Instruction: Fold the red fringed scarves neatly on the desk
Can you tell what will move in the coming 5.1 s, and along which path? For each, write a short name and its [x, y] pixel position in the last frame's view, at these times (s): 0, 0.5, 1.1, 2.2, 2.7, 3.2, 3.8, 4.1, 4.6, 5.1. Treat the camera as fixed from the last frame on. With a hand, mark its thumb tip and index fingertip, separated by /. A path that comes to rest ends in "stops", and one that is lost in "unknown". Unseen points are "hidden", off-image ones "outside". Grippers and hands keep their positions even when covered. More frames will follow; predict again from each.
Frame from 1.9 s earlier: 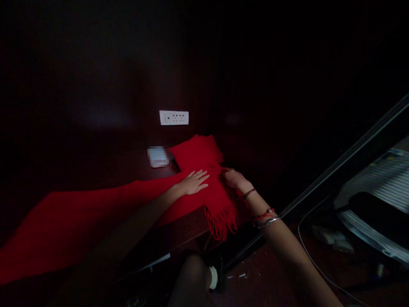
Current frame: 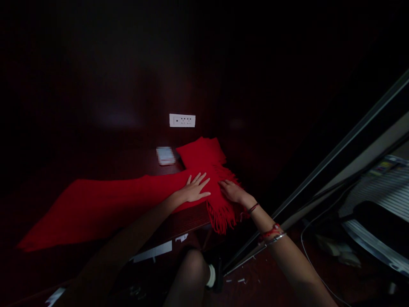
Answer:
long red fringed scarf: [142, 193] [142, 193] [147, 198] [148, 198] [145, 197] [147, 197] [147, 198] [148, 197] [149, 198] [142, 197]
left hand: [209, 195]/[209, 180] [180, 189]/[177, 177] [163, 176]/[163, 177] [155, 179]/[153, 179] [126, 180]/[128, 180] [84, 183]/[87, 183] [107, 181]/[113, 183] [104, 187]/[113, 176] [98, 192]/[103, 192] [14, 192]/[25, 189]
right hand: [222, 189]/[218, 182] [200, 175]/[199, 166] [200, 167]/[198, 166] [213, 166]/[213, 168] [210, 165]/[209, 166] [212, 160]/[214, 161] [151, 191]/[149, 182] [154, 190]/[152, 183] stops

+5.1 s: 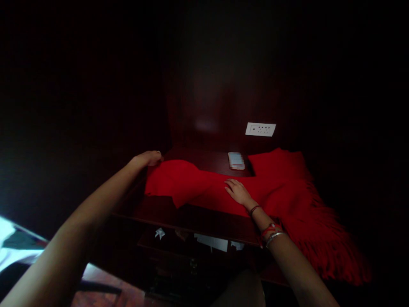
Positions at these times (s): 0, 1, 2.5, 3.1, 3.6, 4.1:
long red fringed scarf: [211, 190] [207, 192] [223, 180] [223, 178] [213, 185] [211, 187]
left hand: [160, 164]/[163, 163] [226, 183]/[228, 176] [233, 157]/[237, 156] [233, 150]/[226, 157] [234, 168]/[230, 172] [234, 172]/[231, 174]
right hand: [226, 187]/[224, 182] [279, 184]/[273, 177] [342, 168]/[335, 172] [360, 176]/[350, 177] unknown

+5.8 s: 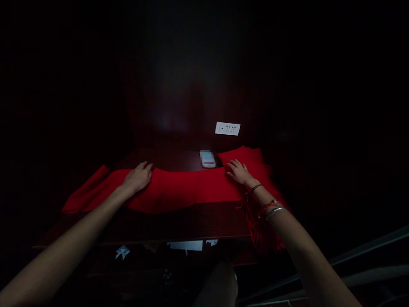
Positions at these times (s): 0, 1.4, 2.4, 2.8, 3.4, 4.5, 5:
long red fringed scarf: [167, 191] [188, 168] [182, 187] [185, 187] [180, 188] [196, 189] [192, 188]
left hand: [153, 173]/[152, 166] [200, 138]/[197, 146] unknown
right hand: [228, 174]/[227, 165] [266, 150]/[268, 155] [261, 173]/[262, 171] [241, 181]/[240, 174] [226, 192]/[222, 187] [279, 199]/[272, 188] [228, 197]/[223, 186]

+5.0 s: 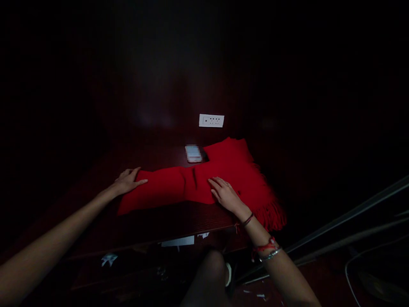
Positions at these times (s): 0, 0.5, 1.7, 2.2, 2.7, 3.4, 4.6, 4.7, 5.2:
left hand: [146, 179]/[139, 167] [135, 178]/[137, 165] [144, 178]/[143, 173] [126, 175]/[125, 178] [130, 175]/[130, 169] [114, 192]/[118, 185] [105, 207]/[120, 199] [103, 206]/[120, 194] [94, 207]/[106, 193]
right hand: [213, 190]/[209, 181] [216, 191]/[214, 185] [209, 172]/[208, 171] [210, 159]/[210, 160] [208, 163]/[207, 160] [222, 173]/[223, 163] [222, 194]/[213, 185] [224, 193]/[214, 186] [224, 197]/[215, 194]

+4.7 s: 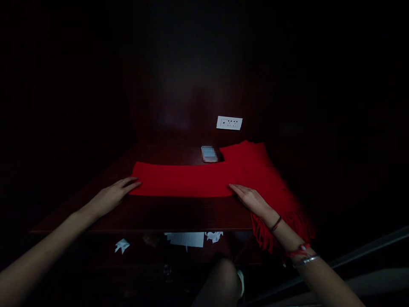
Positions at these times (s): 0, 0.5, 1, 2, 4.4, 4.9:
long red fringed scarf: [191, 181] [191, 183] [189, 182] [189, 182] [169, 183] [166, 185]
left hand: [124, 192]/[139, 183] [117, 191]/[128, 181] [195, 187]/[194, 176] [168, 175]/[167, 169] unknown
right hand: [239, 194]/[229, 186] [239, 198]/[229, 195] [206, 187]/[203, 176] [183, 180]/[186, 169] [182, 188]/[183, 178] [185, 184]/[187, 174]

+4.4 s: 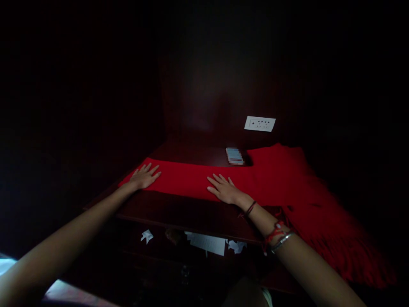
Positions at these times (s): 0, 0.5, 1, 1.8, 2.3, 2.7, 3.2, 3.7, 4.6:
long red fringed scarf: [195, 181] [191, 182] [186, 182] [190, 181] [190, 178] [191, 174] [192, 169] [190, 170] [192, 167]
right hand: [208, 187]/[208, 177] [211, 183]/[212, 173] [300, 182]/[297, 170] [310, 168]/[307, 166] [318, 159]/[315, 157] [315, 147]/[314, 145] [244, 175]/[245, 177] [228, 183]/[230, 177] [230, 182]/[233, 174]

